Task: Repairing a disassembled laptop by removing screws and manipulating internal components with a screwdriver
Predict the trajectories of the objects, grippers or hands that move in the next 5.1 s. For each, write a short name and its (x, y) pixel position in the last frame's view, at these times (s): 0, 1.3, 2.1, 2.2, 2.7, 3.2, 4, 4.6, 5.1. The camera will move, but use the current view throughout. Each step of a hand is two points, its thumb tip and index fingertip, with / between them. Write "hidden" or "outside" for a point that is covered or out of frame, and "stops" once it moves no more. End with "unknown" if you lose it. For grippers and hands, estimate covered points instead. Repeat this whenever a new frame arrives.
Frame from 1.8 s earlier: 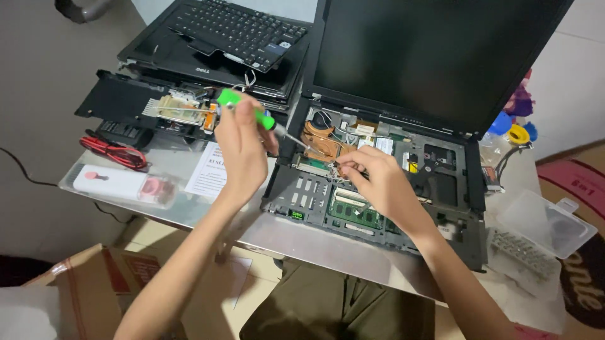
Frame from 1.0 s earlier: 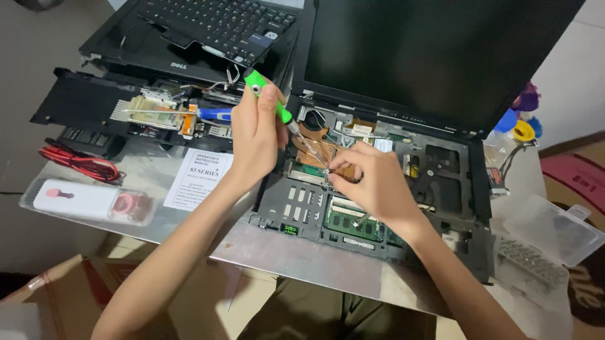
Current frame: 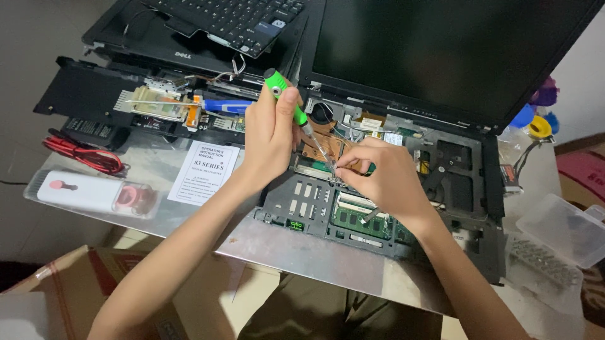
green-handled screwdriver: (302, 121) (337, 124) (354, 128) (353, 129) (355, 131) (355, 133) (351, 129) (356, 124) (351, 123)
left hand: (290, 89)/(301, 106) (351, 111)/(342, 78) (381, 93)/(392, 85) (368, 101)/(387, 86) (383, 104)/(389, 92) (398, 118)/(377, 104) (391, 113)/(372, 96) (377, 96)/(417, 84) (378, 108)/(388, 103)
right hand: (341, 170)/(335, 165) (339, 144)/(328, 135) (340, 139)/(331, 123) (344, 137)/(334, 127) (335, 143)/(356, 129) (337, 144)/(342, 130) (343, 130)/(345, 113) (338, 132)/(337, 110) (330, 130)/(332, 114)

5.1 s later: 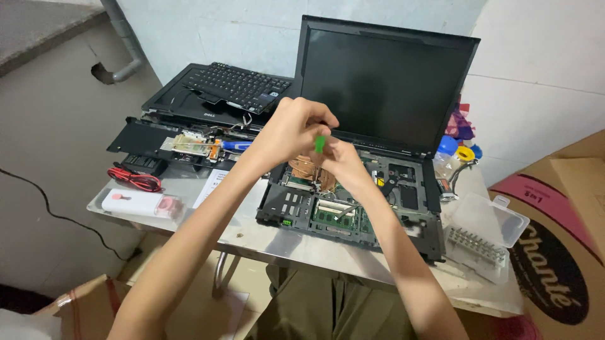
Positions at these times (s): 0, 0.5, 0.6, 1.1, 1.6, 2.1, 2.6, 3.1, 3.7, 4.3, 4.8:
green-handled screwdriver: (320, 147) (321, 144) (322, 144) (322, 145) (317, 140) (233, 116) (135, 148) (136, 155) (186, 162) (210, 170) (231, 173)
left hand: (330, 132)/(335, 129) (331, 132)/(334, 124) (331, 131)/(329, 122) (327, 132)/(335, 128) (325, 152)/(322, 135) (220, 101)/(213, 97) (74, 152)/(95, 148) (70, 160)/(94, 154) (118, 160)/(144, 155) (139, 179)/(159, 166) (173, 186)/(184, 174)
right hand: (308, 156)/(309, 146) (315, 154)/(315, 143) (316, 154)/(317, 142) (307, 152)/(322, 147) (312, 154)/(319, 146) (276, 146)/(296, 132) (222, 183)/(222, 180) (221, 174)/(224, 174) (273, 147)/(270, 151) (295, 149)/(289, 151) (314, 149)/(306, 145)

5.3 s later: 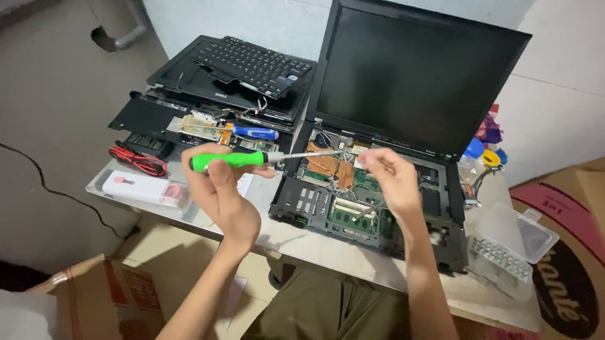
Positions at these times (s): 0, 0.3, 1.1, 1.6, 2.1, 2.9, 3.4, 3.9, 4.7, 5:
green-handled screwdriver: (266, 159) (287, 143) (330, 149) (335, 153) (338, 154) (331, 147) (313, 151) (318, 151) (329, 151) (327, 150)
left hand: (208, 160)/(222, 147) (243, 129)/(255, 127) (328, 131)/(324, 134) (337, 133)/(331, 136) (343, 137)/(335, 136) (325, 122)/(321, 126) (287, 126)/(296, 136) (295, 125)/(301, 134) (313, 127)/(315, 135) (320, 129)/(317, 134)
right hand: (364, 159)/(359, 154) (355, 183)/(350, 179) (352, 207)/(351, 205) (352, 210)/(351, 205) (353, 209)/(350, 206) (355, 197)/(354, 197) (354, 188)/(351, 186) (356, 187)/(355, 186) (355, 193)/(356, 184) (356, 205)/(352, 202)

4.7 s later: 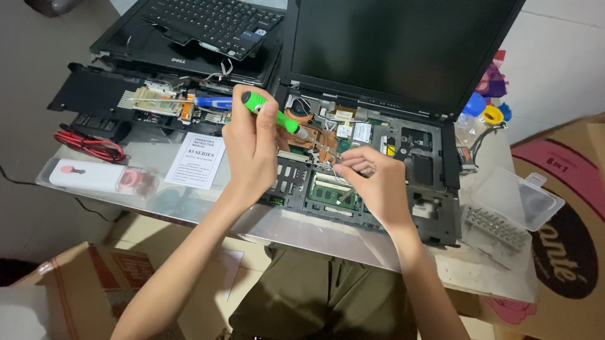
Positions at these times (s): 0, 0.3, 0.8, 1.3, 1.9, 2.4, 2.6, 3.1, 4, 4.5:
green-handled screwdriver: (294, 127) (293, 125) (296, 129) (299, 128) (317, 125) (341, 126) (338, 128) (343, 136) (332, 137) (311, 144)
left hand: (269, 99)/(275, 107) (281, 99)/(280, 105) (288, 102)/(285, 106) (296, 103)/(291, 104) (325, 100)/(314, 96) (354, 107)/(345, 92) (362, 96)/(348, 91) (366, 118)/(366, 109) (346, 130)/(336, 120) (310, 134)/(307, 141)
right hand: (337, 169)/(338, 159) (339, 182)/(334, 180) (336, 182)/(332, 182) (336, 180)/(332, 182) (337, 173)/(332, 164) (322, 146)/(321, 136) (313, 148)/(320, 134) (314, 152)/(326, 151) (338, 178)/(333, 167) (341, 176)/(331, 170)

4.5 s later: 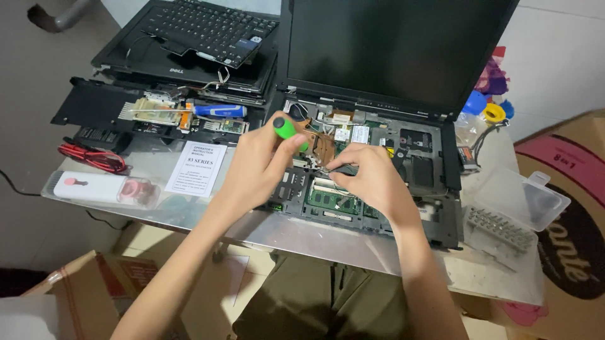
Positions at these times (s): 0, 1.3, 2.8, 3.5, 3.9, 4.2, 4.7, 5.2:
green-handled screwdriver: (302, 145) (290, 189) (267, 168) (282, 174) (277, 168) (278, 163) (278, 161) (286, 157)
left hand: (302, 136)/(299, 143) (281, 199)/(285, 187) (236, 166)/(255, 163) (265, 177)/(275, 172) (257, 167)/(268, 166) (259, 158)/(268, 160) (260, 155)/(269, 159) (281, 148)/(283, 151)
right hand: (336, 177)/(326, 171) (334, 177)/(325, 170) (326, 167)/(324, 164) (331, 166)/(325, 163) (338, 179)/(333, 175) (337, 181)/(330, 180) (338, 185)/(331, 186) (337, 186)/(332, 185)

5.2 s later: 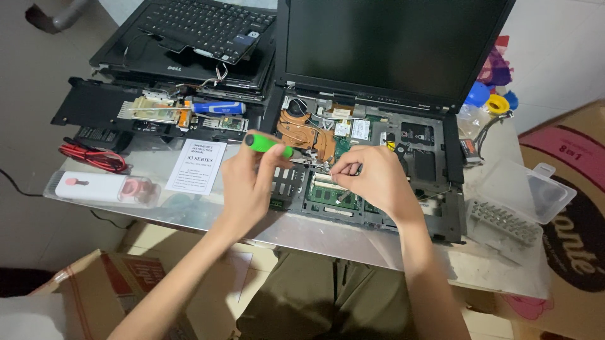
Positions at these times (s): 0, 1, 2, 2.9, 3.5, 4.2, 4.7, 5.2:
green-handled screwdriver: (286, 152) (334, 117) (329, 119) (332, 121) (331, 124) (333, 126) stops
left hand: (281, 143)/(283, 146) (345, 115)/(333, 102) (329, 95)/(347, 86) (327, 95)/(351, 85) (345, 96)/(340, 89) (330, 98)/(352, 98) (361, 104)/(341, 96) (335, 104)/(356, 100)
right hand: (339, 181)/(333, 180) (324, 148)/(317, 147) (329, 155)/(319, 148) (331, 154)/(316, 148) (327, 156)/(324, 151) (324, 154)/(324, 159) (330, 155)/(322, 154) (325, 156)/(327, 160)

